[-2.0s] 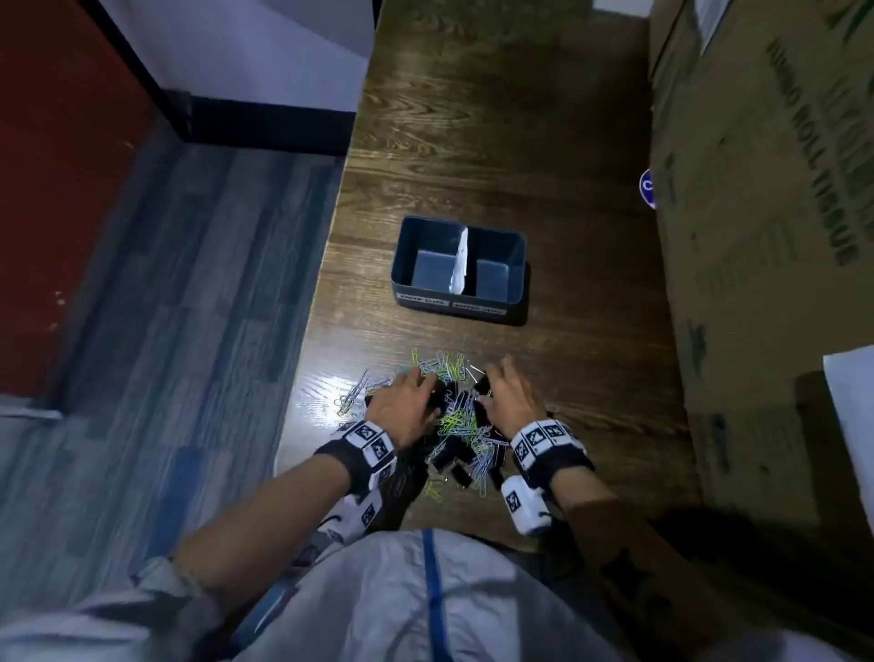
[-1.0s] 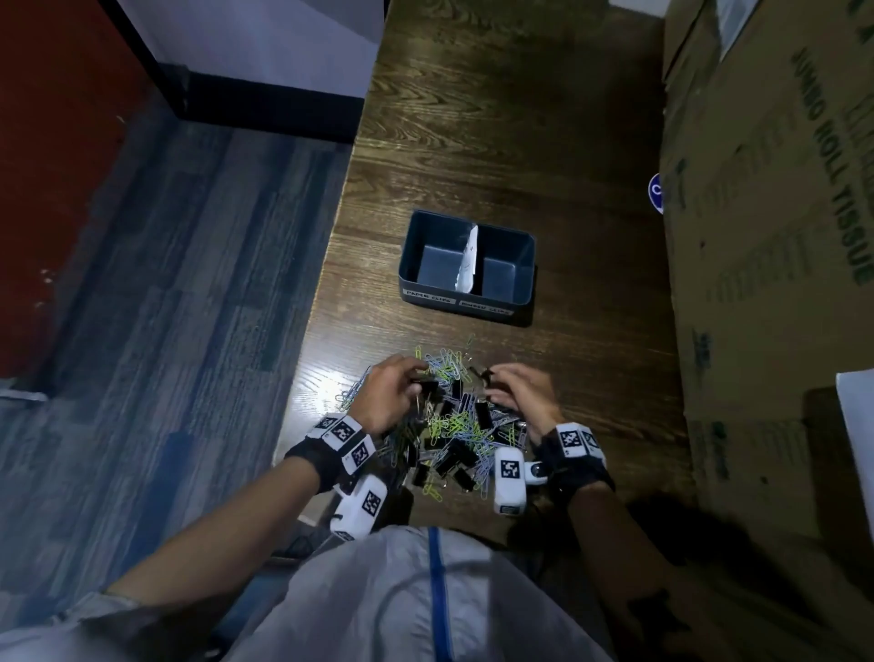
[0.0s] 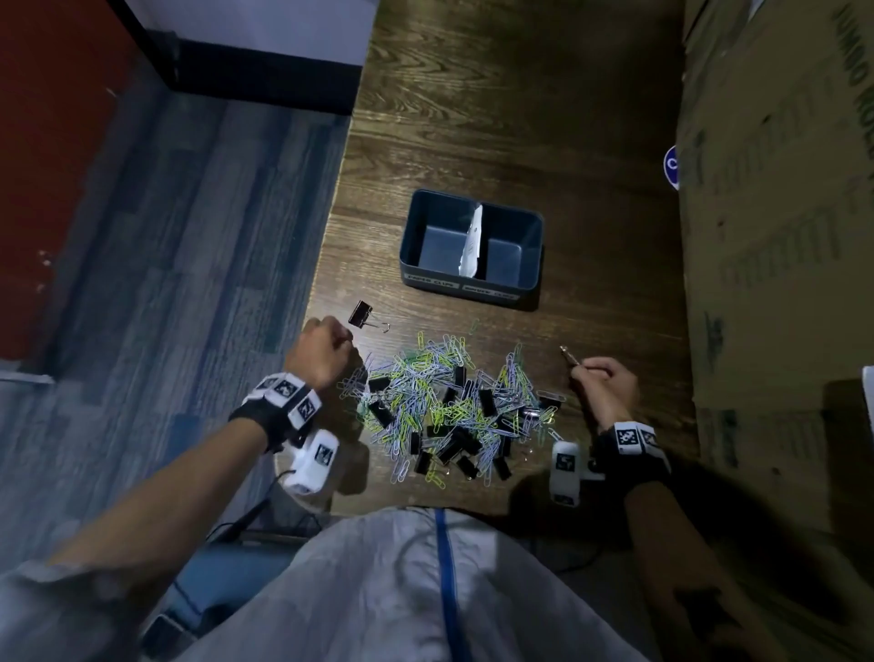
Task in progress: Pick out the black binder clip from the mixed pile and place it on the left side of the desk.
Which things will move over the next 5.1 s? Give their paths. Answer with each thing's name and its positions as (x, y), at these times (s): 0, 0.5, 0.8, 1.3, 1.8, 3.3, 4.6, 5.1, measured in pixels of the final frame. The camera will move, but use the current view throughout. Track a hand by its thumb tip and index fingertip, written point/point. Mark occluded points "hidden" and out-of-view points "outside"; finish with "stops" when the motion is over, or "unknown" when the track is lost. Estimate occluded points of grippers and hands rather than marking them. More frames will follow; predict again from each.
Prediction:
black binder clip: (378, 384) (393, 382) (408, 381) (402, 377) (419, 383) (335, 353) stops
black binder clip: (459, 374) (459, 374) (459, 374) (459, 374) (459, 374) (459, 374) (457, 380) (411, 352)
black binder clip: (578, 369) (588, 389) stops
black binder clip: (549, 401) (550, 403) (543, 402) (542, 404) (538, 408) (564, 377) (607, 403) (607, 403)
left hand: (350, 343)/(344, 336) (397, 393)/(397, 370) (409, 400)/(408, 377) (404, 389)/(403, 370) (409, 403)/(418, 374) (396, 405)/(401, 381) (450, 391)/(454, 365) (414, 361)/(420, 347)
right hand: (574, 372)/(580, 364) (547, 413)/(548, 394) (536, 413)/(538, 401) (549, 400)/(551, 398) (535, 423)/(529, 394) (558, 386)/(555, 370) (510, 418)/(514, 404) (512, 407)/(516, 397)

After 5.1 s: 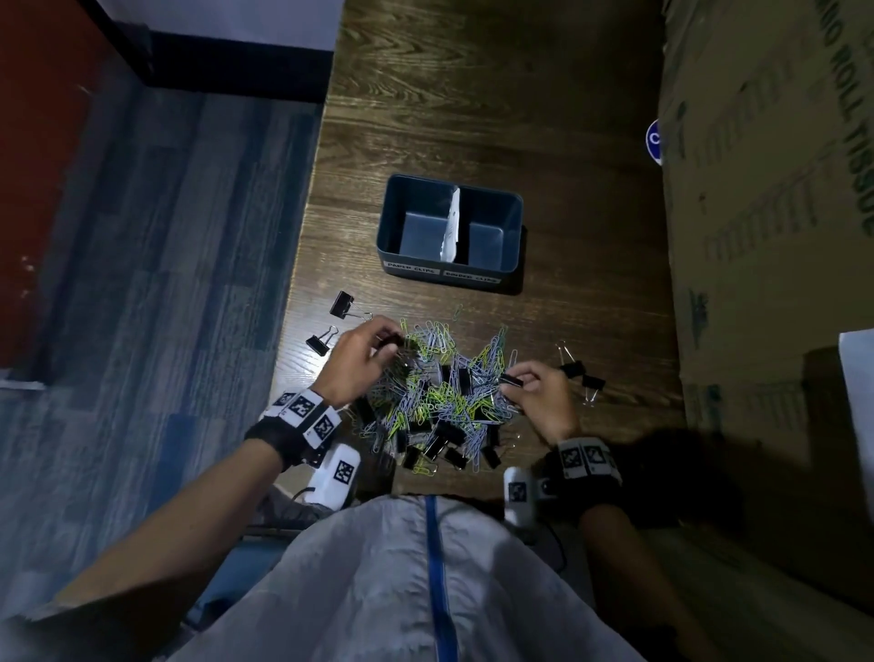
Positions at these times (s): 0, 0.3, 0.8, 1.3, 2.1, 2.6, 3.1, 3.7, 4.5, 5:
black binder clip: (392, 340) (312, 354) (323, 370) (315, 376) stops
black binder clip: (411, 457) (411, 457) (411, 457) (411, 457) (411, 457) (411, 457) (411, 457) hidden hidden (331, 398)
black binder clip: (365, 410) (365, 410) (365, 410) (388, 404) hidden hidden (385, 394) stops
black binder clip: (512, 381) (566, 371) (574, 396) stops
black binder clip: hidden hidden hidden hidden hidden hidden (483, 451) (484, 435) (492, 426) (535, 409)
left hand: (396, 349)/(401, 334) (324, 361)/(327, 350) (332, 385)/(334, 367) (373, 419)/(390, 379) (435, 364)/(416, 321) (400, 401)/(401, 368) (396, 446)/(381, 440) (394, 467)/(434, 440) (410, 441)/(438, 429) (329, 404)/(333, 400)
right hand: (498, 392)/(501, 381) (556, 382)/(558, 369) (562, 399)/(568, 395) (500, 406)/(496, 388) (458, 354)/(482, 316) (458, 377)/(461, 346) (488, 460)/(511, 438) (468, 454)/(482, 433) (490, 446)/(491, 427) (544, 396)/(540, 389)

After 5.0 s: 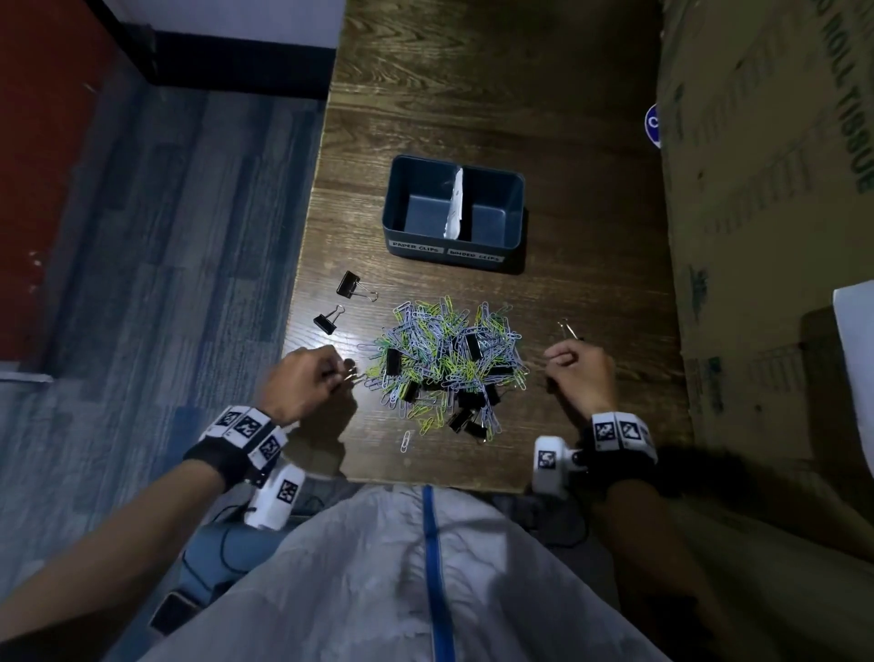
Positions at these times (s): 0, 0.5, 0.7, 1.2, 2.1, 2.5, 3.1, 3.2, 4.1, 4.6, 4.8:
black binder clip: (339, 373) (346, 373) (340, 376) (325, 385) stops
black binder clip: (393, 362) (393, 362) (396, 359) (408, 360) (338, 327) (354, 317) stops
black binder clip: (411, 392) (411, 392) (411, 392) (411, 392) (411, 392) (411, 392) (437, 390) (436, 389) (336, 329) (341, 334) (341, 334)
black binder clip: (539, 383) (583, 365) (584, 386) stops
black binder clip: (501, 370) (501, 370) (501, 370) (501, 376) (563, 353) (560, 358) (556, 366) stops
black binder clip: (474, 347) (474, 347) (474, 347) (474, 347) (474, 347) (474, 347) (471, 348) (472, 349) (483, 346) (489, 341) (532, 332)
left hand: (337, 380)/(341, 374) (349, 377)/(347, 364) (397, 380)/(396, 347) (405, 388)/(410, 356) (341, 347)/(339, 316) (396, 377)/(390, 351) (420, 399)/(434, 372) (418, 399)/(433, 373) (343, 342)/(340, 322) (430, 397)/(446, 370) (448, 417)/(475, 393)
right hand: (547, 371)/(543, 363) (575, 376)/(571, 365) (518, 385)/(515, 371) (488, 390)/(497, 376) (572, 353)/(566, 353) (507, 347)/(505, 333) (467, 364)/(467, 331) (466, 365)/(469, 333) (481, 359)/(478, 329) (480, 352)/(479, 334) (525, 345)/(529, 329)

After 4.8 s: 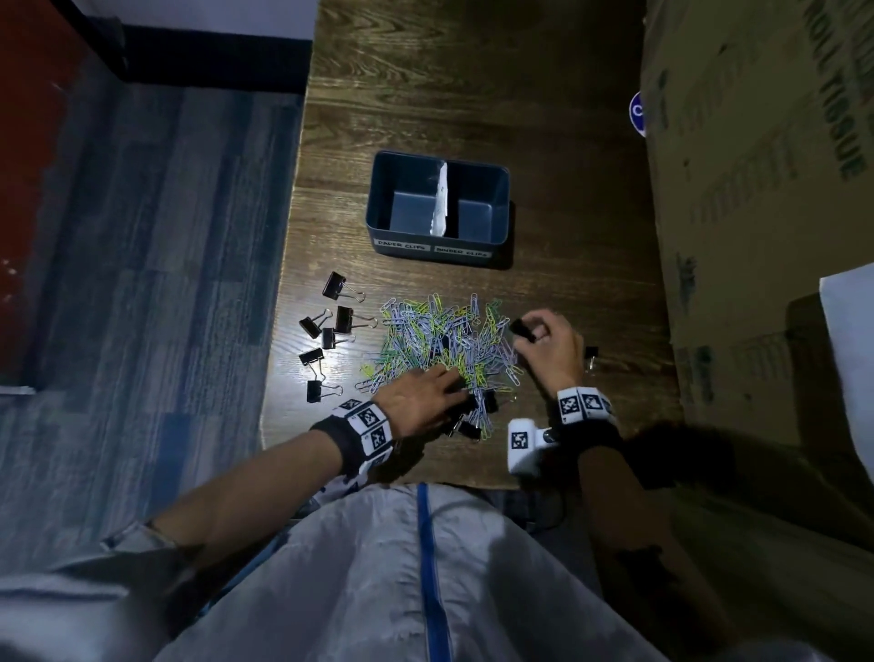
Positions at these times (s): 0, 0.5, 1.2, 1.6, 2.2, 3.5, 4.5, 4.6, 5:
black binder clip: hidden hidden (424, 350) (358, 317) (323, 321) stops
black binder clip: hidden hidden hidden hidden hidden hidden (458, 347) (454, 345) (435, 333)
black binder clip: (522, 329) (547, 355) (551, 352) (551, 352) hidden hidden hidden hidden hidden
black binder clip: (490, 401) (490, 401) (491, 396) (492, 394) (558, 370) (560, 380) stops
left hand: (440, 417)/(467, 391) (441, 406)/(467, 383) (415, 358)/(422, 349) (354, 323)/(352, 315) (321, 330)/(321, 318) (429, 384)/(438, 337) (454, 363)/(457, 336) (449, 362)/(457, 340) (439, 347)/(447, 327)
right hand: (515, 342)/(519, 325) (541, 375)/(547, 356) (486, 410)/(492, 402) (482, 409)/(486, 395) (551, 384)/(556, 367) (464, 354)/(463, 322) (479, 343)/(473, 336) (489, 339)/(480, 334) (476, 350)/(472, 322)

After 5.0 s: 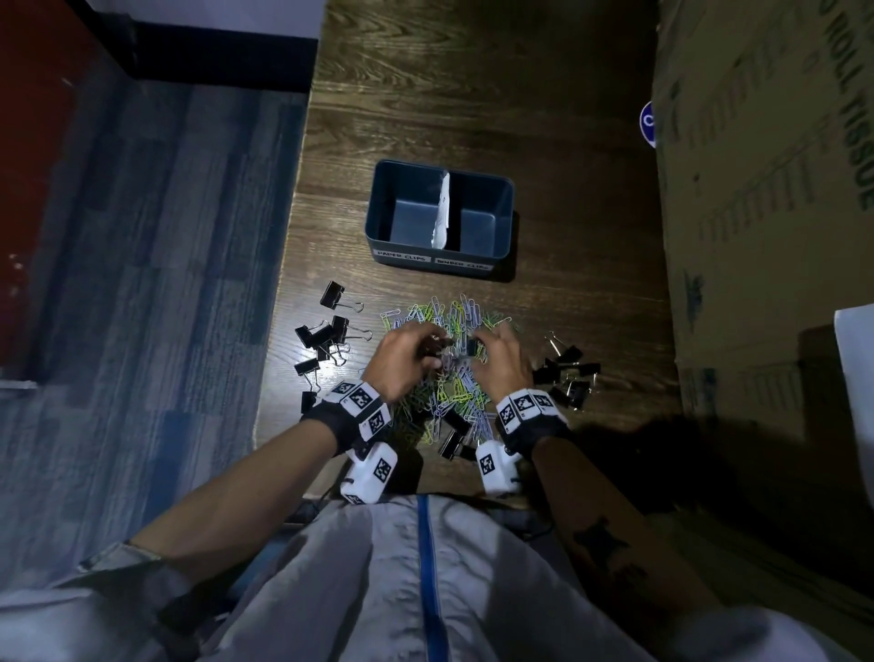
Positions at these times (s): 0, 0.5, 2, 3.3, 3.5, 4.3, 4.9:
black binder clip: (433, 347) (418, 348) hidden hidden hidden (355, 361) (355, 361)
black binder clip: (421, 412) (421, 412) (421, 412) (385, 359) (332, 332) hidden hidden
black binder clip: (472, 348) (472, 350) (540, 354) stops
black binder clip: (468, 453) (468, 453) (467, 453) (554, 367) (577, 361) hidden hidden
black binder clip: (456, 422) (456, 422) (456, 422) (456, 422) (456, 422) (455, 410) (464, 404)
left hand: (437, 362)/(445, 341) (423, 357)/(425, 350) (368, 391)/(366, 372) (376, 349)/(390, 340) (327, 335)/(336, 324) (377, 412)/(381, 402) (413, 438)/(415, 416)
right hand: (474, 364)/(472, 335) (465, 359)/(466, 350) (463, 468)/(479, 446) (544, 371)/(542, 358) (577, 367)/(574, 356) (456, 419)/(463, 403) (458, 409)/(468, 388)

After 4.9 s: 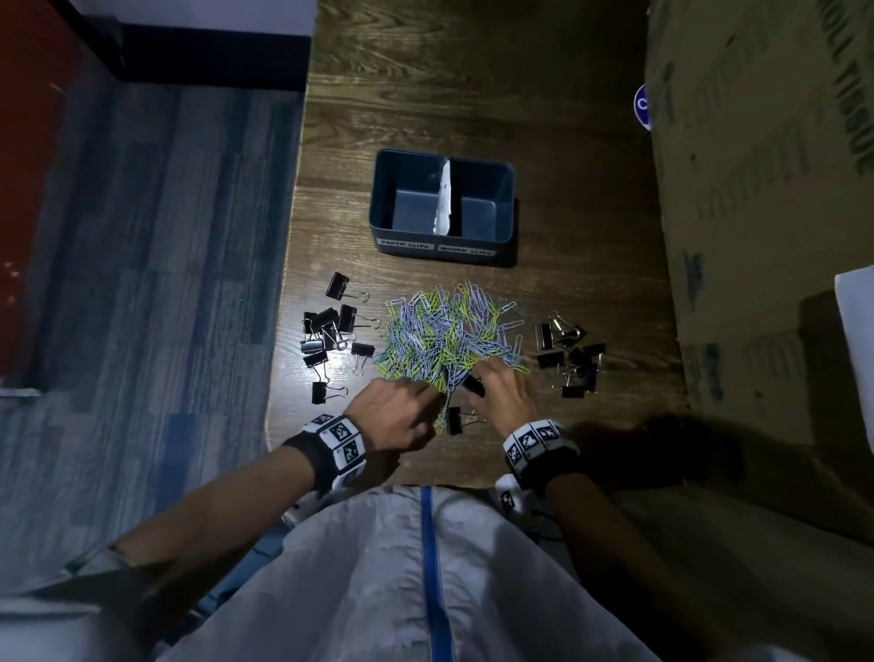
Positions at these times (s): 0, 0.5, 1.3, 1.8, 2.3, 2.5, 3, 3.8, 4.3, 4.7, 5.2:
black binder clip: (453, 420) (401, 391) (327, 351) (333, 349) (339, 348) (339, 348) (339, 348) (339, 348) (339, 348) (339, 348) hidden
black binder clip: hidden hidden hidden hidden hidden (444, 360) (443, 364) (459, 363) (440, 361) (430, 358) (372, 344)
black binder clip: (474, 386) (482, 382) (572, 347) hidden hidden hidden hidden hidden hidden hidden hidden
black binder clip: hidden hidden (454, 378) (454, 378) (454, 378) (460, 384) (471, 379) (475, 376) (498, 365) (508, 360) (575, 342)
left hand: (424, 423)/(425, 401) (451, 445)/(466, 412) (336, 367)/(325, 338) (360, 390)/(364, 361) (404, 399)/(422, 349) (410, 400)/(429, 354) (423, 397)/(435, 358) (455, 376)/(455, 353) (447, 378)/(453, 348) (438, 375)/(435, 348) (383, 359)/(378, 332)
right hand: (467, 394)/(475, 372) (473, 392)/(476, 381) (561, 354)/(568, 342) (542, 376)/(543, 371) (484, 386)/(483, 370) (466, 394)/(459, 371) (464, 393)/(469, 368) (465, 390)/(473, 368) (490, 378)/(490, 357) (500, 373)/(501, 355) (572, 347)/(574, 336)

